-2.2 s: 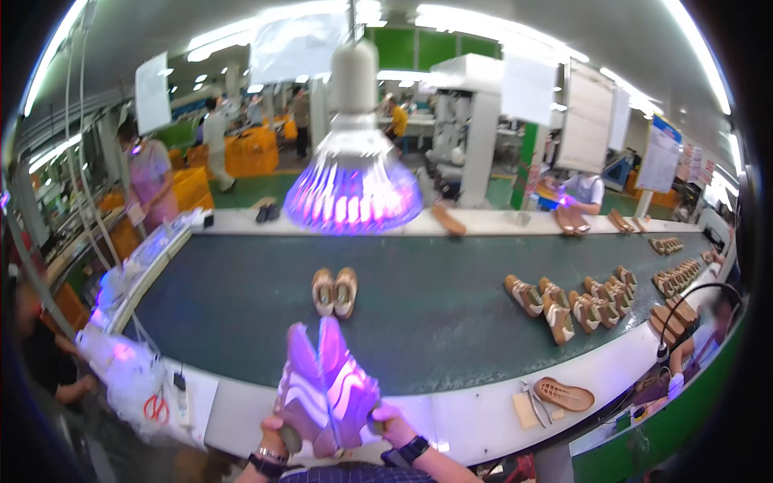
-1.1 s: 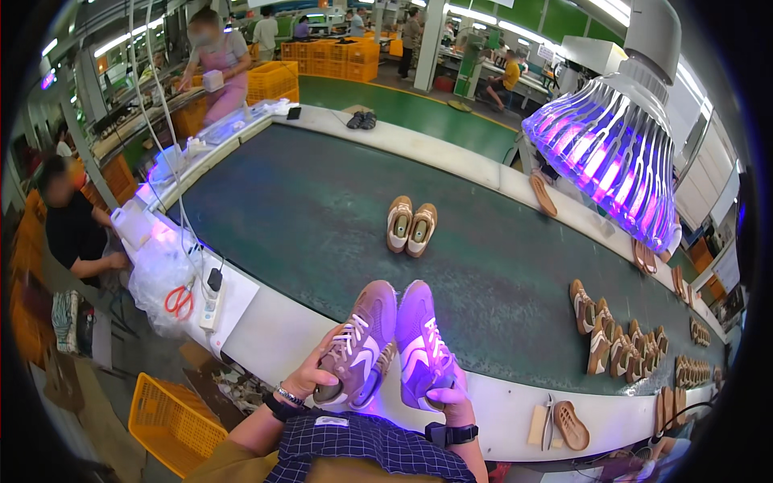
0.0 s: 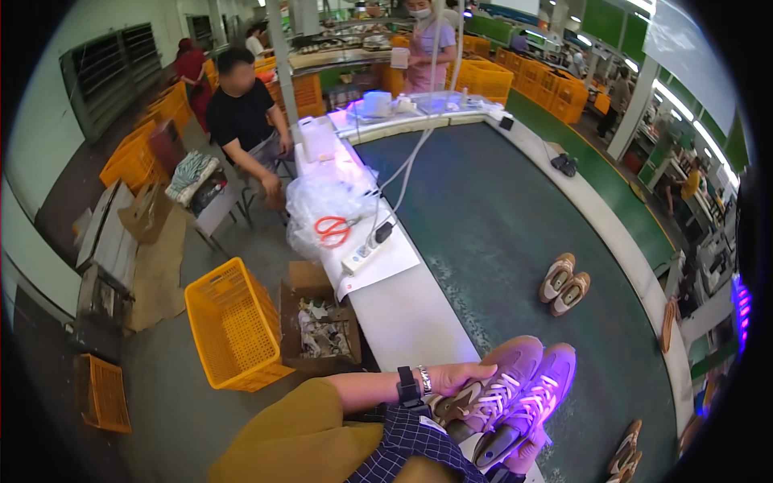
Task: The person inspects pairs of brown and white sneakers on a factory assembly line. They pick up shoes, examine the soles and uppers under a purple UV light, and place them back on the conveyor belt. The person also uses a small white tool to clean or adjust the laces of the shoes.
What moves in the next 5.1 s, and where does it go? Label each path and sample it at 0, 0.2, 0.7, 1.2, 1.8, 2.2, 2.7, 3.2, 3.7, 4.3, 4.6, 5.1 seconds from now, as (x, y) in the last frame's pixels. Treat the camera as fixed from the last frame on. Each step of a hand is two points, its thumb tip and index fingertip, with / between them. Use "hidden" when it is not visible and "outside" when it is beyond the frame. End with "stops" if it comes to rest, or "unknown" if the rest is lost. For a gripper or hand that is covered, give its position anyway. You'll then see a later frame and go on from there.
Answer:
brown and white sneaker: (493, 386) (477, 380) (456, 346) (459, 348) (462, 349) (480, 358) (515, 396) (586, 318) stops
brown and white sneaker: (531, 405) (511, 410) (533, 399) (527, 408) (528, 413) (530, 419) (517, 415) (592, 332) stops
brown and white sneaker: (628, 443) (628, 443) (628, 443) (628, 443) (628, 443) (628, 443) (628, 443) (628, 443) (628, 443) (625, 440) (616, 443) (562, 442)
left hand: (495, 365)/(508, 385) (482, 361)/(498, 376) (442, 329)/(455, 323) unknown
right hand: (543, 417)/(528, 403) (529, 416)/(512, 402) (541, 410)/(542, 397) (531, 418)/(530, 406) (529, 421)/(530, 408) (533, 429)/(536, 414) (523, 425)/(520, 415) (592, 343)/(586, 342) (585, 360)/(588, 361) (611, 450)/(619, 453) (601, 450)/(607, 454) (553, 454)/(550, 445)

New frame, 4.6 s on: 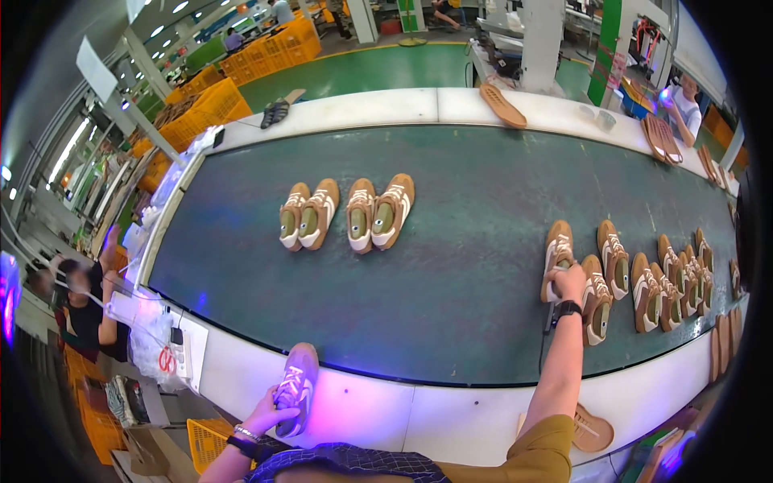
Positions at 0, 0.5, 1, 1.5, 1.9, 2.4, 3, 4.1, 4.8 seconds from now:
brown and white sneaker: (296, 389) (295, 388) (259, 399) (247, 410) (250, 409) (242, 417) (277, 409) (243, 390) (244, 390)
brown and white sneaker: (557, 258) (428, 355) (315, 406) (310, 416) (310, 425) (307, 425) (318, 421) (345, 402) (351, 406)
left hand: (299, 411)/(286, 387) (291, 406)/(294, 376) (256, 423)/(275, 389) (242, 431)/(263, 389) (249, 431)/(261, 382) (246, 437)/(266, 381) (274, 413)/(298, 394) (252, 384)/(263, 366) (257, 384)/(267, 369)
right hand: (551, 276)/(567, 268) (446, 367)/(440, 356) (342, 447)/(346, 396) (341, 458)/(344, 404) (342, 464)/(348, 412) (339, 427)/(335, 402) (344, 442)/(333, 397) (372, 402)/(378, 382) (376, 404)/(380, 386)

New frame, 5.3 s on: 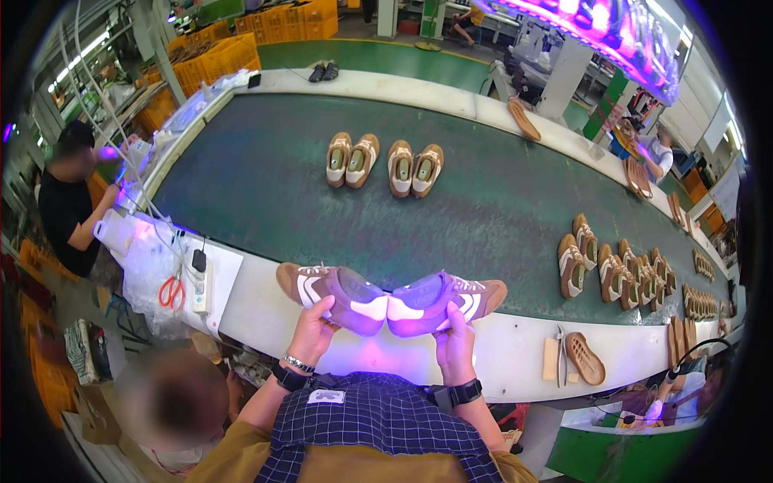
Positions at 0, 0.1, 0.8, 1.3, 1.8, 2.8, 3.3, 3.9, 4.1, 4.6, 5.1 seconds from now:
brown and white sneaker: (335, 297) (342, 302) (394, 305) (456, 220) (466, 178) stops
brown and white sneaker: (443, 303) (438, 306) (435, 313) (487, 227) (486, 183) stops
brown and white sneaker: (570, 266) (570, 266) (570, 266) (570, 266) (570, 266) (514, 274) (443, 302) (448, 311) (450, 308) (408, 320) (385, 315)
brown and white sneaker: (585, 240) (585, 240) (585, 240) (585, 240) (585, 240) (585, 240) (585, 240) (572, 258) (544, 276) (471, 306) (441, 308)
left hand: (330, 300)/(336, 287) (333, 304)/(344, 291) (383, 297)/(399, 299) (449, 208)/(461, 212) (468, 190)/(460, 185) (386, 288)/(377, 265) (440, 296)/(445, 304) (444, 308)/(447, 313) (443, 300)/(454, 305) (385, 317)/(406, 315) (358, 322)/(385, 315)
right hand: (453, 306)/(448, 297) (453, 307)/(443, 297) (451, 303)/(434, 296) (501, 219)/(486, 214) (470, 195)/(486, 191) (524, 283)/(514, 283) (557, 253)/(565, 243) (570, 261)/(574, 258) (554, 280)/(551, 274) (504, 333)/(477, 301) (465, 343)/(451, 305)

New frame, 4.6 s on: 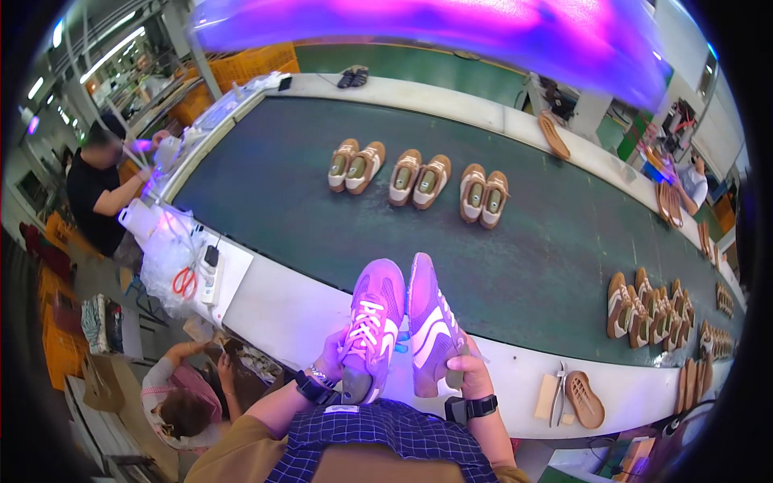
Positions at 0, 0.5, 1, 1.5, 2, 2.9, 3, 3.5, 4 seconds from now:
brown and white sneaker: (372, 330) (344, 321) (370, 317) (364, 328) (346, 297) (350, 302) (349, 302) (340, 305) (386, 319)
brown and white sneaker: (432, 326) (400, 323) (422, 332) (416, 339) (455, 313) (452, 321) (455, 321) (452, 318) (432, 335)
left hand: (346, 323)/(372, 325) (314, 322)/(346, 321) (344, 315)/(376, 314) (337, 322)/(368, 320) (327, 296)/(343, 283) (336, 301)/(350, 291) (336, 301)/(351, 291) (333, 306)/(344, 298) (376, 318)/(398, 317)
right hand: (453, 362)/(437, 322) (408, 363)/(409, 322) (442, 338)/(435, 315) (429, 350)/(415, 320) (474, 318)/(470, 302) (467, 327)/(465, 316) (469, 327)/(467, 317) (461, 324)/(461, 316) (415, 336)/(407, 325)

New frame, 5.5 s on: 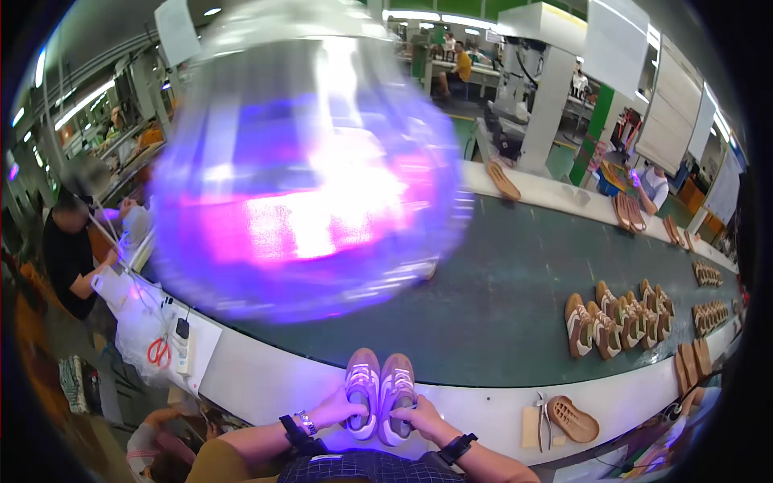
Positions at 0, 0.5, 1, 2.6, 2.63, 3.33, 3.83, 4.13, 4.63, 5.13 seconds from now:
brown and white sneaker: (361, 391) (450, 285) (466, 253) stops
brown and white sneaker: (396, 397) (482, 286) (487, 262) stops
brown and white sneaker: (579, 325) (579, 325) (579, 325) (576, 320) (576, 322) (399, 417) hidden hidden hidden (373, 398)
brown and white sneaker: (604, 330) (604, 330) (604, 330) (604, 330) (604, 330) (604, 330) (600, 322) (599, 326) (575, 338) (453, 367)
left hand: (367, 410)/(368, 393) (459, 282)/(454, 277) (465, 274)/(463, 272) (378, 407)/(375, 378) (378, 407)/(373, 378) (390, 403)/(396, 386) (372, 412)/(379, 396) (355, 421)/(363, 403) (420, 395)/(417, 384) (431, 369)/(439, 370)
right hand: (391, 412)/(401, 400) (480, 293)/(481, 288) (488, 276)/(493, 281) (568, 337)/(576, 339) (565, 336)/(572, 340) (477, 384)/(475, 385) (600, 333)/(613, 331) (602, 342)/(610, 338) (568, 347)/(571, 354) (464, 397)/(457, 392)

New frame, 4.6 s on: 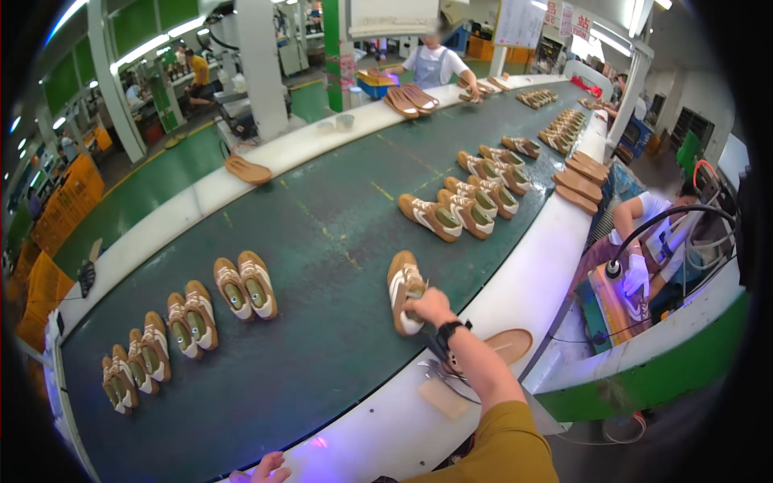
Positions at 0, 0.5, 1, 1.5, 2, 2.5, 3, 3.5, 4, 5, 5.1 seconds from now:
brown and white sneaker: (406, 292) (281, 438) (287, 456) (309, 433) (313, 440) (310, 475) outside outside outside outside outside
brown and white sneaker: (430, 216) (430, 216) (430, 216) (427, 213) (444, 217) (400, 290) (360, 416) (369, 443) (329, 475) outside outside
left hand: (288, 471)/(283, 458) (268, 452)/(282, 439) (281, 458)/(284, 446) (320, 447)/(298, 436) (317, 452)/(303, 430) (316, 476)/(312, 463) outside outside outside outside outside
right hand: (406, 306)/(418, 305) (315, 460)/(312, 450) (402, 276)/(414, 262) (443, 224)/(454, 205) (452, 228)/(459, 216) (409, 297)/(412, 292) (392, 432)/(388, 413) (394, 466)/(386, 436) outside/(343, 480) outside outside

